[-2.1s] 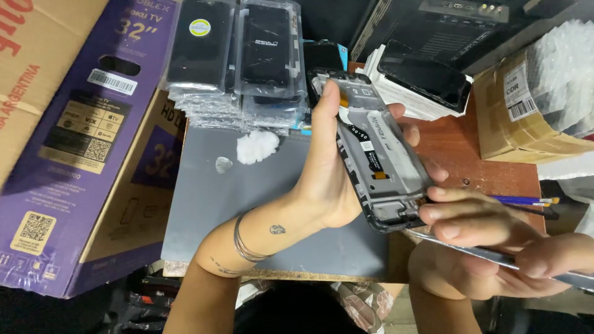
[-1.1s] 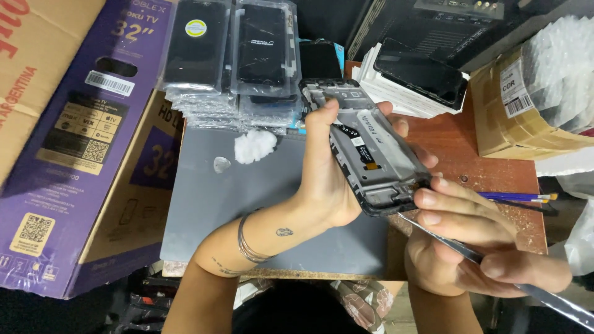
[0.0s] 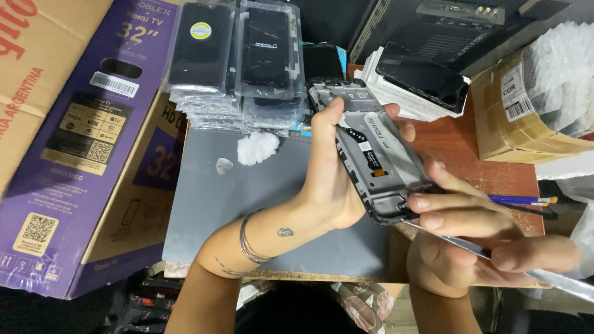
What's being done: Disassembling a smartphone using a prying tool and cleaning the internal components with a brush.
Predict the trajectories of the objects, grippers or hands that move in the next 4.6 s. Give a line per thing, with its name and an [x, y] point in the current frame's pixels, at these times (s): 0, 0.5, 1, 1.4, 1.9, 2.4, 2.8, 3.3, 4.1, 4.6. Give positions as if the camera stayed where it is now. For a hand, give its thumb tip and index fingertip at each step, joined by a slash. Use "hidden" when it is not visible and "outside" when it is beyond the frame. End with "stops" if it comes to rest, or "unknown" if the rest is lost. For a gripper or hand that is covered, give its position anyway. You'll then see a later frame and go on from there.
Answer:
opened Motorola smartphone frame: [371, 151] [372, 152] [378, 151] [381, 153] [392, 151] [383, 146] [359, 142] [310, 139] [305, 143] [306, 143]
metal tweezers: [498, 258] [500, 254] [499, 244] [506, 240] [518, 242] [513, 271] [501, 276] [493, 285] [460, 281] [460, 283]
left hand: [338, 99]/[393, 116] [344, 101]/[395, 117] [353, 100]/[396, 122] [354, 103]/[404, 125] [373, 106]/[407, 130] [351, 96]/[409, 114] [309, 94]/[379, 88] [255, 127]/[322, 57] [242, 142]/[308, 59] [245, 142]/[311, 61]
right hand: [494, 256]/[430, 228] [494, 255]/[429, 227] [459, 246]/[450, 228] [456, 245]/[497, 240] [491, 248]/[491, 235] [484, 287]/[531, 265] [441, 267]/[489, 279] [455, 284]/[470, 274] [431, 273]/[477, 292] [419, 268]/[465, 292]

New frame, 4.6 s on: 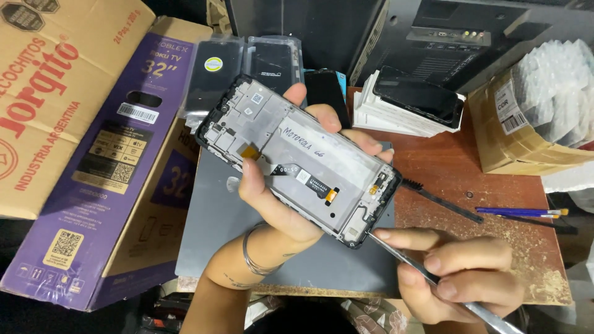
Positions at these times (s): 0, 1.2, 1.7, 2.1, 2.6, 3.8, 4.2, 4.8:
opened Motorola smartphone frame: [299, 160] [296, 159] [289, 160] [284, 158] [292, 164] [279, 172] [270, 175] [275, 167]
metal tweezers: [444, 284] [409, 288] [417, 280] [432, 286] hidden [459, 317] [402, 302] [427, 297]
left hand: [246, 160]/[301, 91] [242, 150]/[300, 90] [235, 164]/[286, 92] [234, 162]/[281, 91] [236, 163]/[281, 94] [224, 186]/[264, 99] [221, 195]/[254, 103] [229, 182]/[264, 95]
right hand: [407, 271]/[448, 293] [401, 280]/[414, 283] [402, 276]/[418, 274] [389, 277]/[406, 272] [393, 264]/[411, 264] [406, 279]/[430, 288] [397, 276]/[411, 277] [393, 268]/[409, 270]

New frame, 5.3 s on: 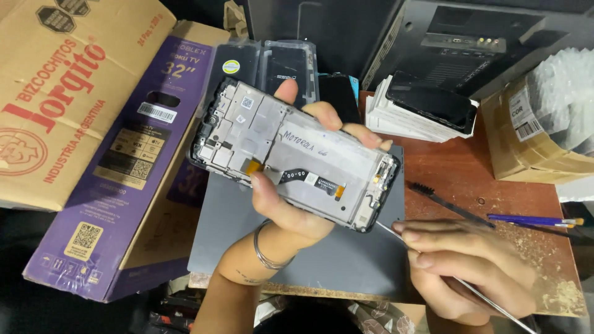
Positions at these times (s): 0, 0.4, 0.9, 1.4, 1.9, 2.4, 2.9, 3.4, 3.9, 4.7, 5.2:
opened Motorola smartphone frame: [293, 155] [286, 139] [302, 131] [314, 130] [296, 135] [301, 132] [305, 129] [302, 122] [301, 120] [303, 121] [299, 117]
metal tweezers: [455, 276] [371, 196] stops
black cleaning brush: [452, 205] [452, 205] [452, 198] [454, 174] [407, 181] [424, 179] [439, 179] [442, 157] [469, 140] [499, 170] [466, 151]
left hand: [257, 172]/[287, 89] [227, 134]/[293, 69] [248, 107]/[321, 73] [263, 102]/[323, 78] [255, 126]/[299, 67] [257, 121]/[306, 68] [264, 116]/[313, 67] [265, 117]/[312, 64] [270, 121]/[313, 68] [271, 123]/[315, 63] [274, 120]/[318, 63]
right hand: [459, 293]/[414, 260] [398, 205]/[373, 198] [447, 201]/[455, 195] [450, 201]/[456, 145] [407, 201]/[406, 169] [422, 194]/[417, 180] [382, 200]/[390, 196] [400, 183]/[406, 184] [413, 166]/[417, 177] [392, 196]/[395, 188] [397, 178]/[410, 181]

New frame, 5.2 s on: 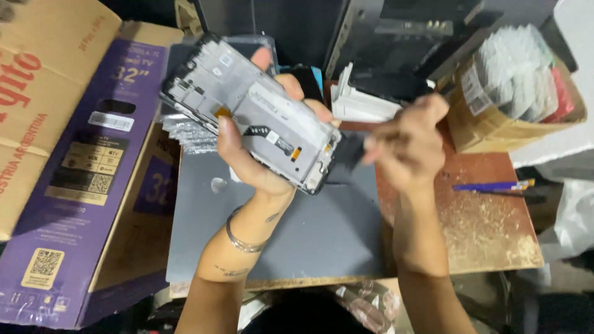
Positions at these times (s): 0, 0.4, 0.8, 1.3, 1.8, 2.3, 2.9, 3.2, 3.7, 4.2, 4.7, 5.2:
opened Motorola smartphone frame: [252, 114] [257, 126] [262, 122] [261, 122] [252, 139] [267, 139] [274, 142] [250, 133] [209, 119] [168, 128] [164, 138] [163, 137]
metal tweezers: [334, 183] [334, 183] [334, 183] [334, 183] [334, 183] [334, 183] [334, 183] [334, 183] [334, 183] [334, 183] [323, 184] [316, 162]
black cleaning brush: [390, 130] [386, 147] [390, 163] [391, 167] [436, 124] [386, 168] [389, 159] [404, 115] [341, 147] [348, 172] [358, 172] [362, 169]
left hand: [226, 119]/[266, 58] [229, 128]/[266, 65] [231, 123]/[272, 60] [232, 131]/[272, 61] [245, 180]/[274, 65] [277, 206]/[305, 79] [280, 210]/[315, 85] [242, 184]/[298, 69] [230, 156]/[292, 76] [220, 158]/[257, 115] [195, 193]/[230, 150] [199, 193]/[235, 153]
right hand: [357, 165]/[370, 167] [363, 174]/[367, 162] [357, 177]/[362, 178] [357, 188]/[361, 191] [396, 158]/[401, 150] [361, 206]/[358, 187] [365, 186]/[361, 189] [376, 131]/[382, 123] [335, 159]/[346, 150] [340, 182]/[345, 170] [329, 181]/[333, 180] [360, 169]/[363, 169]

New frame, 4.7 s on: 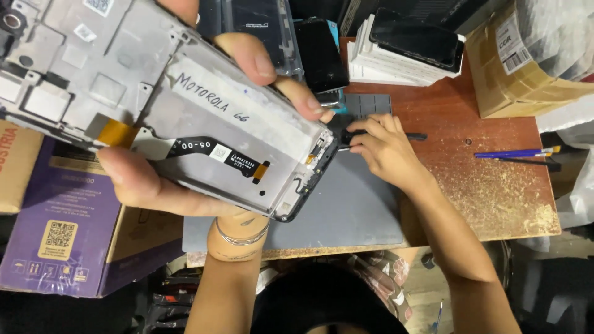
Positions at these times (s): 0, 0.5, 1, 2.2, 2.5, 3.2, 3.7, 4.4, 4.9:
opened Motorola smartphone frame: [167, 97] [166, 97] [160, 114] [249, 82] [265, 93] [277, 99] [339, 102] [357, 102] [355, 105]
metal tweezers: [344, 149] [333, 125] [333, 125] hidden hidden [492, 130] [520, 182] [512, 179] [508, 187]
black cleaning brush: [382, 136] [384, 132] [431, 151] [386, 185] stops
left hand: [205, 160]/[240, 112] [209, 159]/[246, 115] [218, 157]/[256, 116] [188, 83]/outside [206, 97]/outside [219, 105]/outside [275, 59]/[377, 18] [298, 56]/[390, 32] [298, 58]/[384, 34]
right hand: [348, 146]/[352, 144] [381, 133]/[383, 132] [415, 159]/[411, 158] [295, 111]/[297, 80] [290, 142]/[295, 116] [493, 144]/[493, 138] [518, 188]/[546, 179] [510, 183]/[537, 175] [503, 192]/[532, 182]

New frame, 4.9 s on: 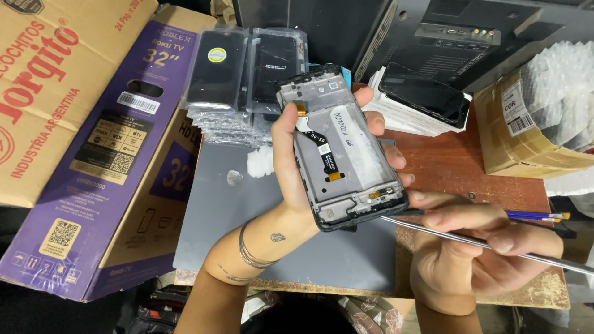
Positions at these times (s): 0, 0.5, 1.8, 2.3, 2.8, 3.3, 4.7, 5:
opened Motorola smartphone frame: [342, 150] [343, 150] [312, 142] [312, 146] [314, 130] [300, 133] [305, 139] [303, 139]
metal tweezers: [487, 244] [478, 227] [429, 270] [420, 263] [438, 266] [421, 272] [438, 270] [424, 268]
left hand: [295, 106]/[369, 94] [299, 108]/[369, 98] [272, 127]/[319, 80] [278, 136]/[320, 81] [280, 148]/[348, 76] [267, 151]/[312, 65] [271, 144]/[318, 74] [266, 139]/[314, 77]
right hand: [469, 247]/[499, 241] [455, 225]/[480, 224] [427, 276]/[421, 267] [422, 257]/[402, 252] [444, 283]/[444, 264] [411, 283]/[417, 265] [460, 277]/[411, 248] [419, 284]/[418, 254]

